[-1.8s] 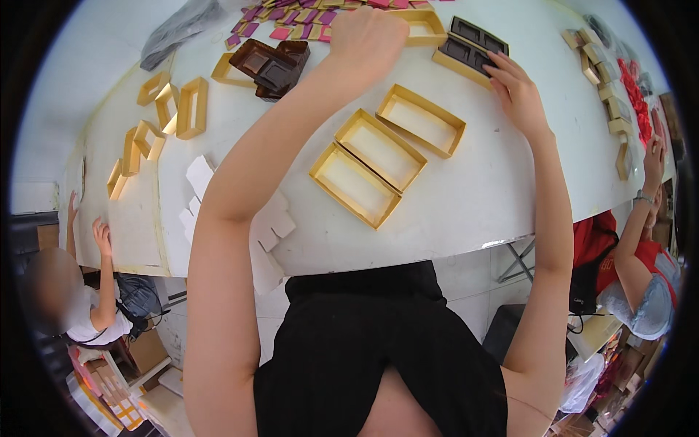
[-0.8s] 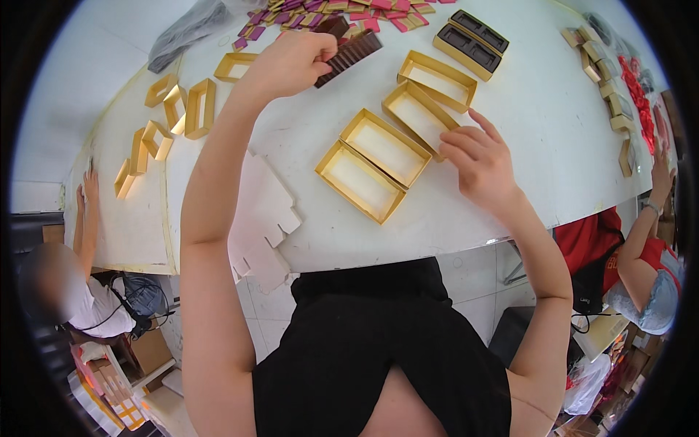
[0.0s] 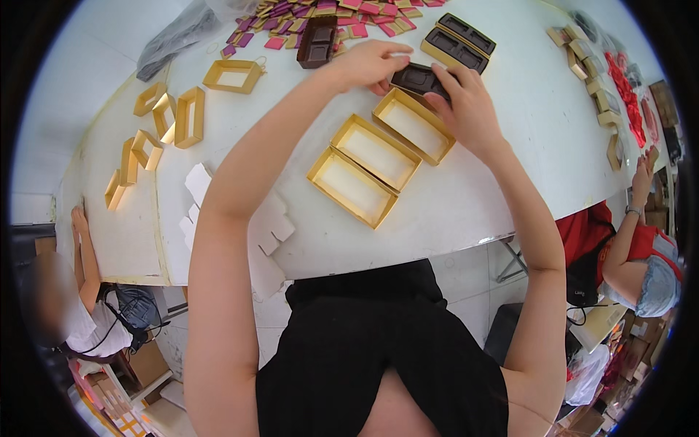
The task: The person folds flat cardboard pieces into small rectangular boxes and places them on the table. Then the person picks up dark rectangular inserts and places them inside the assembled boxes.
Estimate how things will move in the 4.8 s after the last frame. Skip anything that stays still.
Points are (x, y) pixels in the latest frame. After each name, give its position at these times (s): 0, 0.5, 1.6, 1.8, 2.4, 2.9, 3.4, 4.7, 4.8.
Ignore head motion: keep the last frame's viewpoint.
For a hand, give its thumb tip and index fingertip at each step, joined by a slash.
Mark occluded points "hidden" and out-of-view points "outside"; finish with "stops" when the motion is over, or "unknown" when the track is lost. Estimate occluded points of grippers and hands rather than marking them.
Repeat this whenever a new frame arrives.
gold cardboard box: (414, 126) (414, 126) (410, 127) (407, 116) (414, 114) (412, 111) (415, 111) (400, 131) (400, 131)
dark brown plastic insert: (318, 42) (318, 42) (409, 117) (408, 106) (415, 105) (414, 104) (416, 104) (400, 129) (400, 129)
left hand: (406, 61)/(410, 57) (401, 65)/(400, 66) (396, 86)/(377, 99) (391, 94)/(378, 93) (385, 86)/(370, 87) (380, 86)/(370, 85) (391, 87)/(371, 72) (323, 22)/(320, 14) (326, 21)/(322, 12)
right hand: (431, 94)/(436, 67) (457, 92)/(445, 78) (414, 131)/(419, 101) (405, 116)/(408, 87) (438, 121)/(436, 109) (445, 110)/(442, 106) (464, 74)/(463, 57) (465, 55)/(456, 44) (464, 57)/(456, 45)

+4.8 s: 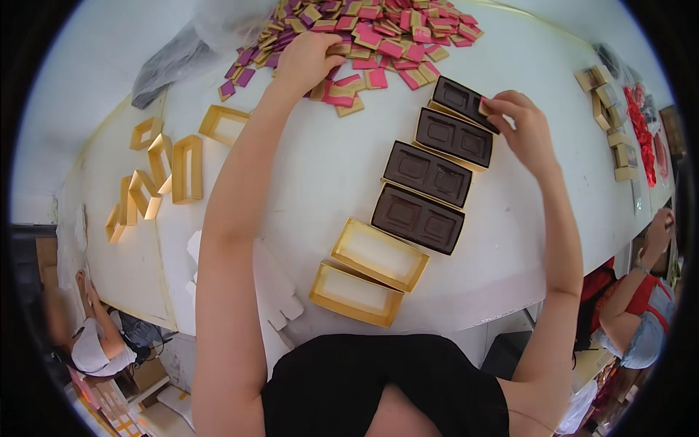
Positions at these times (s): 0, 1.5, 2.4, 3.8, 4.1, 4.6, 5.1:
gold box with dark insert: (465, 105) (468, 106) (533, 94) stops
gold box with dark insert: (453, 139) (453, 139) (453, 139) (453, 139) (453, 139) (438, 133) (519, 98)
pink and gold chocolate: (488, 107) hidden (537, 102) stops
purple and gold chocolate: hidden (465, 104) (538, 83) stops
purple and gold chocolate: hidden hidden hidden hidden (434, 130) (418, 131) (517, 86)
pink and gold chocolate: hidden hidden hidden (436, 72) (436, 72) (436, 72) (453, 95)
left hand: (338, 55)/(334, 44) (440, 112)/(460, 90) (460, 130)/(465, 116) (341, 22)/(353, 12) (427, 129)/(442, 115) (418, 127)/(427, 104) (436, 114)/(447, 95)
right hand: (492, 113)/(484, 99) (483, 129)/(475, 101) (470, 162)/(470, 138) (465, 167)/(459, 133) (462, 170)/(450, 141) (454, 167)/(426, 129) (504, 124)/(506, 90)

